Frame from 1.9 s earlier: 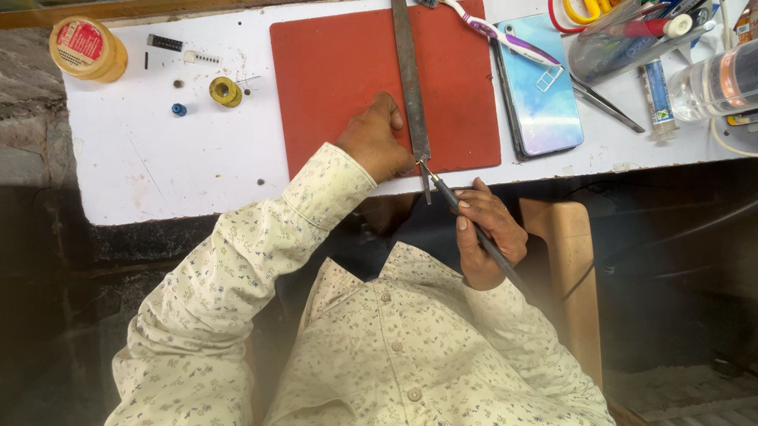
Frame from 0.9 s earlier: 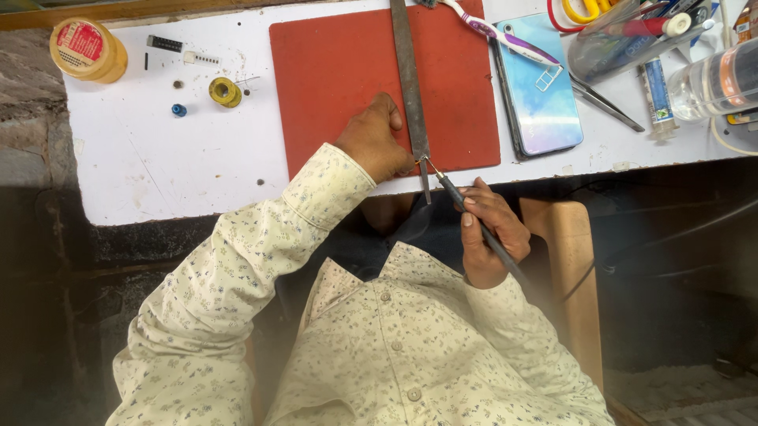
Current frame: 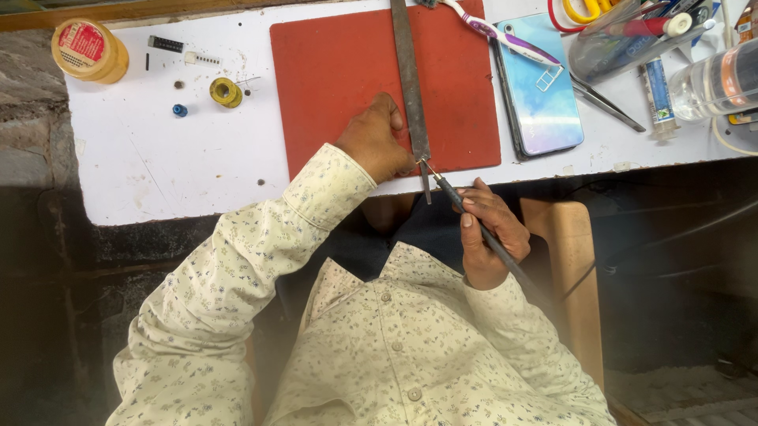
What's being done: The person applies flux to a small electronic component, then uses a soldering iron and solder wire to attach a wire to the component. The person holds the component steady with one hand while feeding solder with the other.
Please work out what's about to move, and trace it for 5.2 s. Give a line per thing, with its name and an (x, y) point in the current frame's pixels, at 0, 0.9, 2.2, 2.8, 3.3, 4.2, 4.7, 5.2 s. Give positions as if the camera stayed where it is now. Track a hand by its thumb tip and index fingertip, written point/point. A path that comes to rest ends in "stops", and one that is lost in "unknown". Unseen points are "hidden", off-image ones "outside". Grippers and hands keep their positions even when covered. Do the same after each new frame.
black soldering iron: (480, 227) (480, 228) (478, 229) (488, 223) (477, 228) (507, 206) stops
right hand: (464, 209)/(466, 202) (466, 210)/(468, 201) (464, 210)/(466, 201) (475, 210)/(478, 200) (461, 211)/(469, 203) (522, 197)/(499, 196) (511, 192)/(490, 192) (509, 189)/(486, 190)

